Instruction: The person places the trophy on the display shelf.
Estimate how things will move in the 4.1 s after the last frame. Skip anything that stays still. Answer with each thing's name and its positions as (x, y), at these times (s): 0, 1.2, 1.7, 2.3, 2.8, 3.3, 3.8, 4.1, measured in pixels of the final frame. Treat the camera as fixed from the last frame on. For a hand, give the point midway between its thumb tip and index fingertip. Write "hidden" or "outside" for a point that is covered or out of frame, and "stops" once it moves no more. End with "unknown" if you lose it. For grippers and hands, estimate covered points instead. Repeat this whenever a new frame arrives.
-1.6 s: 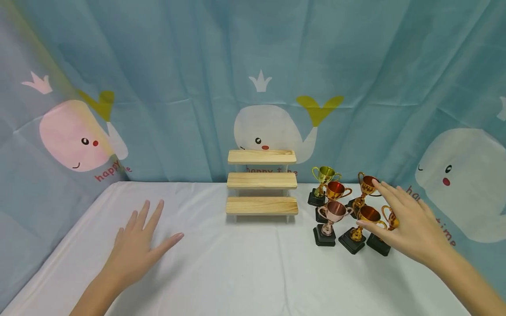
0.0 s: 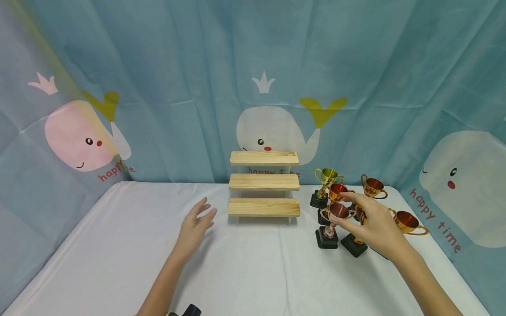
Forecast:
rose-pink trophy with black base: (331, 226) (330, 224) (327, 221) (319, 209) (311, 196) (301, 179) (287, 161) (279, 151)
left hand: (204, 204) (218, 203) (224, 207) stops
right hand: (333, 208) (330, 212) (327, 208) (318, 197) (310, 182) (298, 164) (283, 144) (274, 133)

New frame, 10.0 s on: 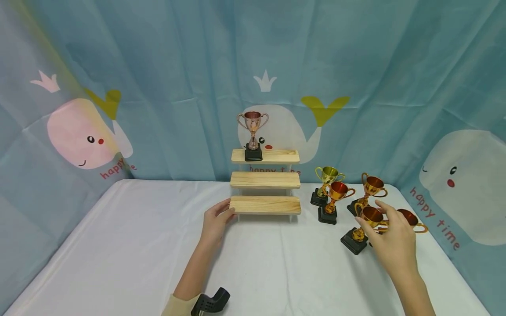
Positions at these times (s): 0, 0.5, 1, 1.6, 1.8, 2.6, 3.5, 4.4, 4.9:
amber-gold trophy with black base: (361, 231) (362, 230) (360, 228) (353, 228) (349, 228) (326, 217) (303, 182) (290, 154) (288, 143)
right hand: (366, 212) (366, 216) (364, 215) (356, 213) (352, 214) (327, 201) (299, 165) (287, 135) (285, 123)

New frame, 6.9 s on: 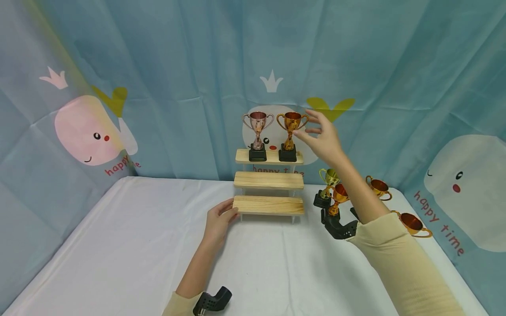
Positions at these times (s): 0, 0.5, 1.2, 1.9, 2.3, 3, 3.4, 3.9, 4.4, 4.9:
right hand: (296, 119) (304, 130) (311, 157) (328, 172) (334, 176) (342, 181) (339, 185) stops

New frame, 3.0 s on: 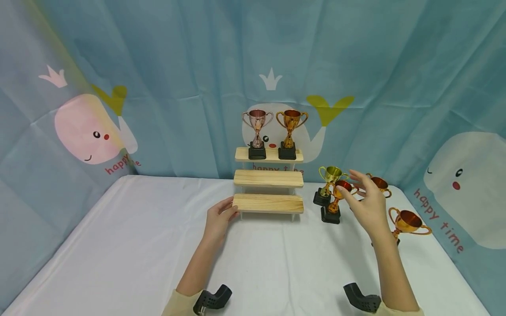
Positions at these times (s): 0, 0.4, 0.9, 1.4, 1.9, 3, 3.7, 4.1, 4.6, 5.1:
red-orange trophy with black base: (336, 202) (336, 202) (337, 203) (337, 205) (336, 201) (325, 195) (303, 185) (293, 180) (279, 168) (267, 164)
right hand: (342, 179) (339, 183) (338, 188) (337, 189) (337, 185) (323, 179) (298, 168) (289, 162) (273, 149) (259, 144)

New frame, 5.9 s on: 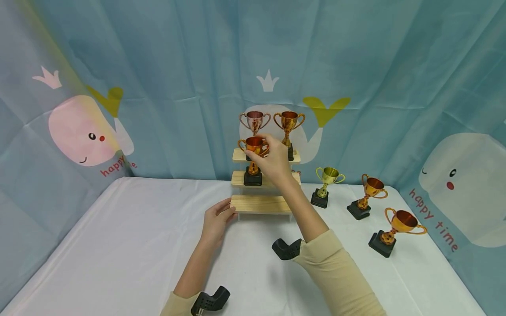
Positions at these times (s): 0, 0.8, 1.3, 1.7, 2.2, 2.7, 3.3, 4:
right hand: (245, 142) (243, 143) (258, 147) (278, 149) (307, 152) (325, 160) (327, 170) (325, 174)

